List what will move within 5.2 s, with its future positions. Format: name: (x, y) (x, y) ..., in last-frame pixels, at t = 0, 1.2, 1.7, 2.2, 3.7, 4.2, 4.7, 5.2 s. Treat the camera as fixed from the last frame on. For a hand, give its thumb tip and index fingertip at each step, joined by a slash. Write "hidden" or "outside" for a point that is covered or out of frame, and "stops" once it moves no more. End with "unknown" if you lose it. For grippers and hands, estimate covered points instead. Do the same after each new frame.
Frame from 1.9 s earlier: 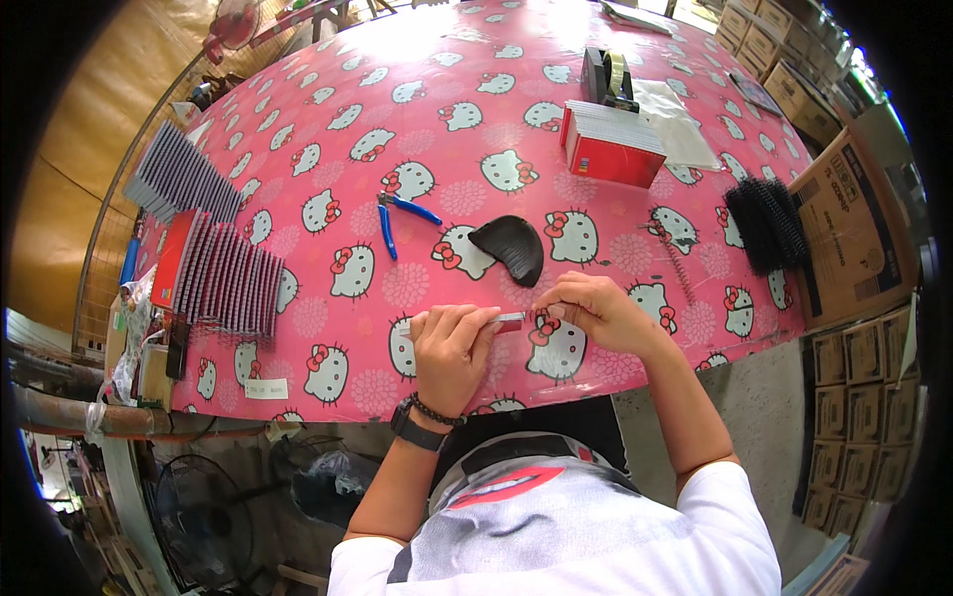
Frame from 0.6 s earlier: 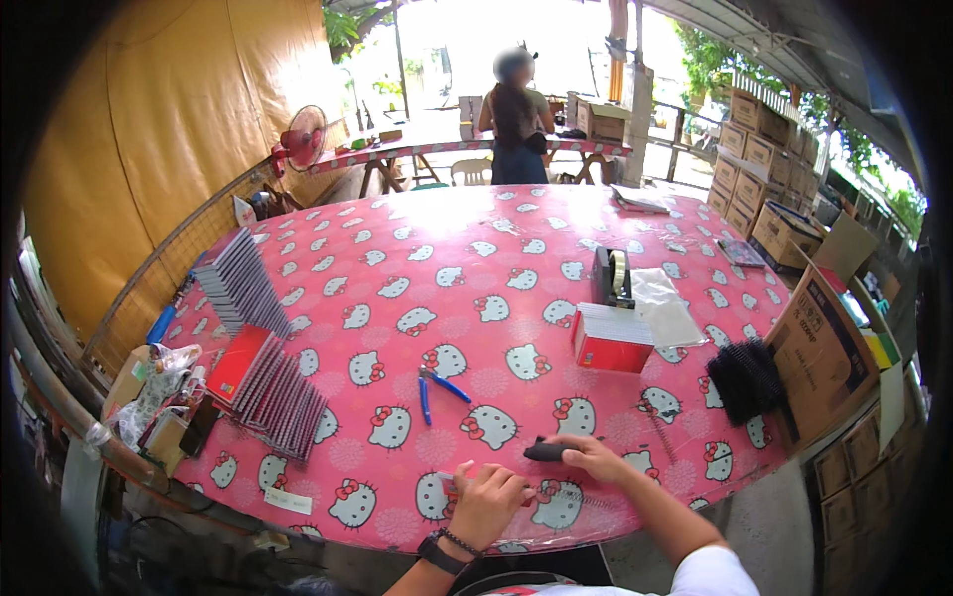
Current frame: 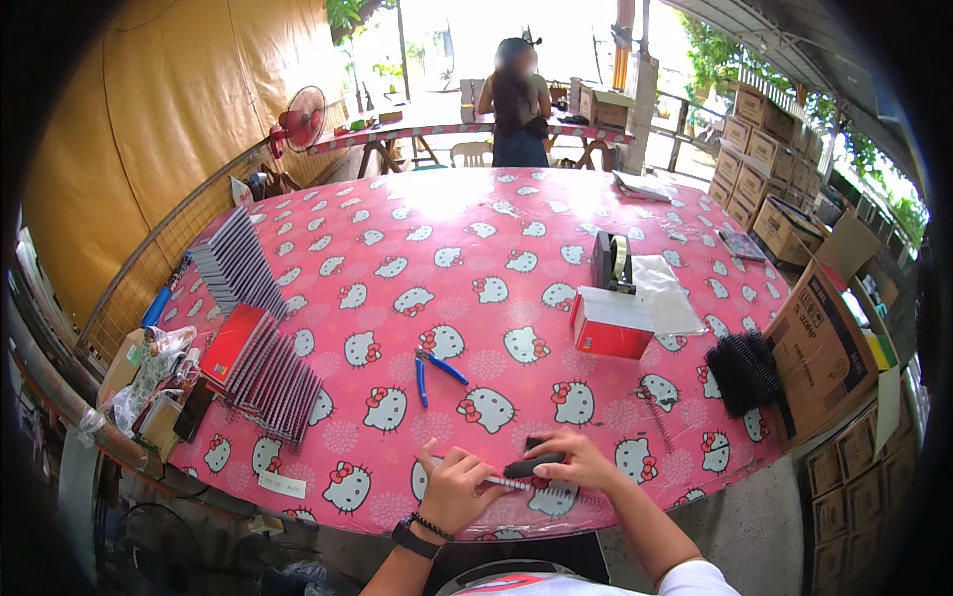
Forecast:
black curved rubber pad: (533, 462) (502, 458) (518, 429) (479, 425) stops
small red notebook: (482, 477) (494, 485) (499, 479) (487, 464) (253, 322) (236, 324) (232, 341) (232, 341)
small red notebook: hidden hidden hidden hidden hidden (603, 320) (492, 470) (493, 468)
black spiral binding coil: (533, 490) (522, 486) (508, 471) (499, 458) hidden hidden hidden hidden
left hand: (503, 490)/(492, 478) (485, 484)/(464, 462) (488, 474)/(467, 455) (484, 464)/(477, 456) (277, 297)/(247, 265) (262, 352)/(223, 277) (484, 477)/(483, 457) (504, 477)/(515, 456)
right hand: (537, 471)/(528, 455) (509, 462)/(494, 455) (519, 436)/(523, 401) (484, 470)/(494, 451) (534, 405)/(539, 386) (615, 330)/(615, 321) (515, 472)/(519, 463) (520, 451)/(516, 446)

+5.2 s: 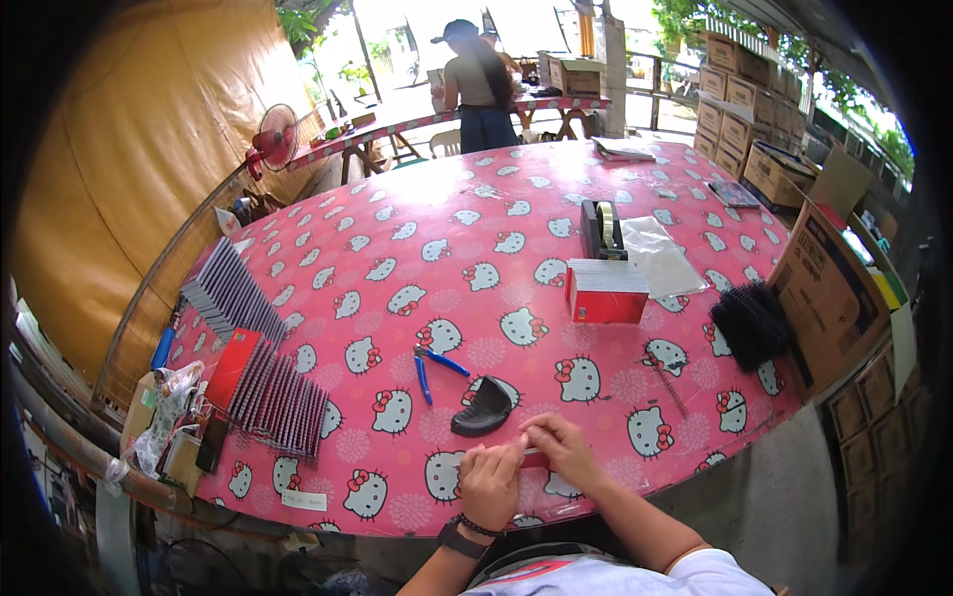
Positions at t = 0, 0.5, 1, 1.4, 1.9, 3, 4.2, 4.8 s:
black curved rubber pad: (482, 410) (482, 410) (482, 410) (482, 410) (482, 410) (482, 410) (529, 458) (530, 462)
small red notebook: (503, 454) (481, 460) (481, 459) (479, 460) (478, 461) (489, 464) (479, 472) (477, 472)
black spiral binding coil: (669, 386) (649, 371) (542, 437) (536, 402) (557, 439) (554, 457) (549, 487) (554, 485)
left hand: (516, 462)/(523, 439) (493, 465)/(501, 448) (497, 460)/(500, 446) (499, 459)/(500, 449) (500, 461)/(501, 450) (524, 470)/(522, 452) (495, 481)/(483, 470) (497, 480)/(483, 467)
right hand: (528, 433)/(523, 429) (647, 363)/(653, 356) (548, 435)/(565, 401) (523, 399)/(527, 383) (548, 450)/(537, 439) (539, 452)/(517, 424) (542, 472)/(523, 456) (536, 461)/(518, 453)

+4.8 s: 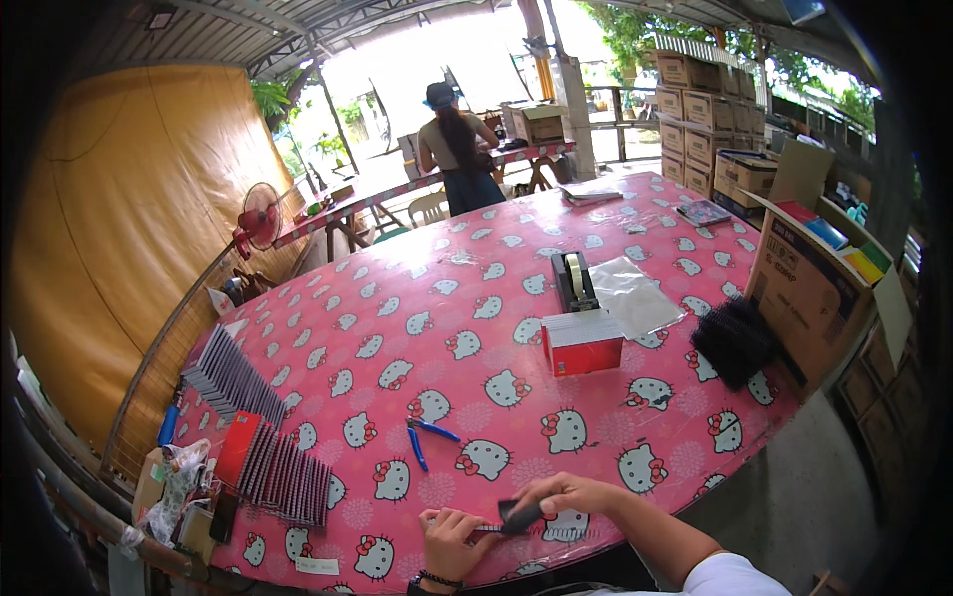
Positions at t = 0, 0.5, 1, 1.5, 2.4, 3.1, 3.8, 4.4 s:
black curved rubber pad: (520, 516) (501, 520) (501, 520) (502, 516) (507, 525) (506, 525) (499, 498) (487, 497)
small red notebook: (476, 529) (468, 530) (476, 530) (492, 530) (481, 519) (474, 513) (490, 517) (495, 518)
black spiral binding coil: (551, 533) (533, 531) (542, 531) (540, 528) (484, 502) (483, 504) (504, 512) (509, 510)
left hand: (497, 534)/(481, 524) (480, 536)/(436, 500) (480, 532)/(450, 512) (488, 531)/(467, 519) (464, 509)/(454, 505) (462, 513)/(445, 505) (479, 516)/(457, 506) (478, 514)/(459, 505)
right hand: (528, 513)/(512, 508) (517, 519)/(496, 514) (517, 516)/(497, 512) (519, 511)/(503, 511) (541, 555)/(509, 530) (542, 550)/(514, 515) (517, 486)/(504, 492) (511, 492)/(501, 491)

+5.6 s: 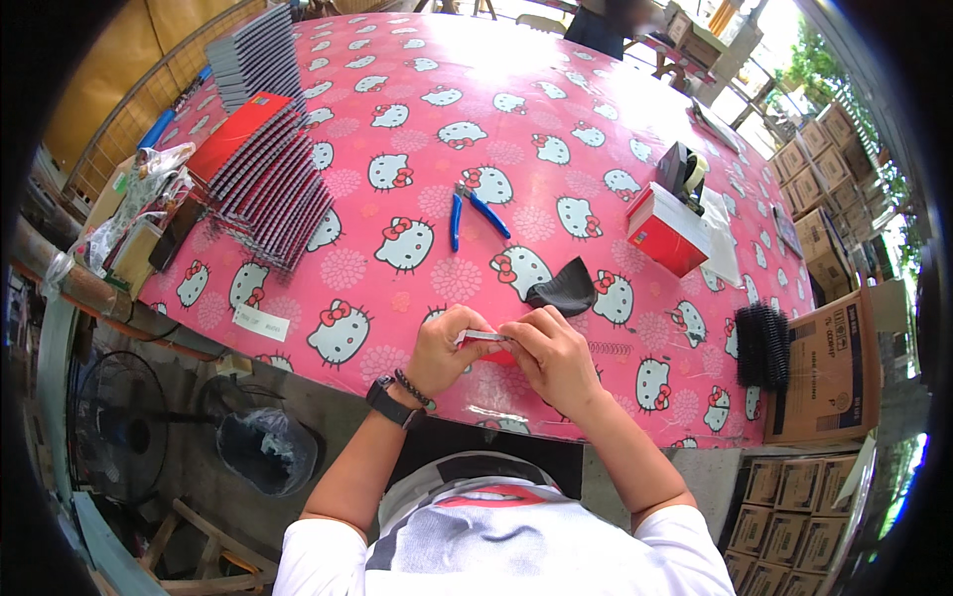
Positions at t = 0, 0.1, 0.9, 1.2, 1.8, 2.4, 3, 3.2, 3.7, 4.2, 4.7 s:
black curved rubber pad: (564, 289) (564, 289) (552, 293) (527, 326) (532, 327) (549, 293) stops
small red notebook: (499, 347) (499, 348) (507, 347) (512, 363) (502, 359) (509, 346) (505, 342) (497, 338) (460, 331) (232, 137) (251, 145)
black spiral binding coil: (543, 343) (544, 343) (533, 343) (532, 363) (523, 366) (514, 338) (518, 338) (506, 333) (464, 323) hidden hidden
left hand: (492, 345)/(484, 332) (492, 345)/(484, 333) (471, 333)/(474, 324) (474, 344)/(477, 333) (467, 338)/(470, 329) (481, 337)/(478, 322) (501, 342)/(493, 325) (498, 341)/(490, 328) (466, 315)/(454, 308) (190, 145)/(178, 149) (186, 182)/(216, 167)
right hand: (511, 349)/(510, 329) (510, 349)/(505, 324) (544, 312)/(545, 283) (523, 348)/(516, 320) (537, 340)/(514, 329) (520, 331)/(528, 300) (498, 346)/(522, 325) (496, 345)/(513, 324) (479, 334)/(471, 308) (467, 243)/(464, 221) (306, 102)/(297, 117)

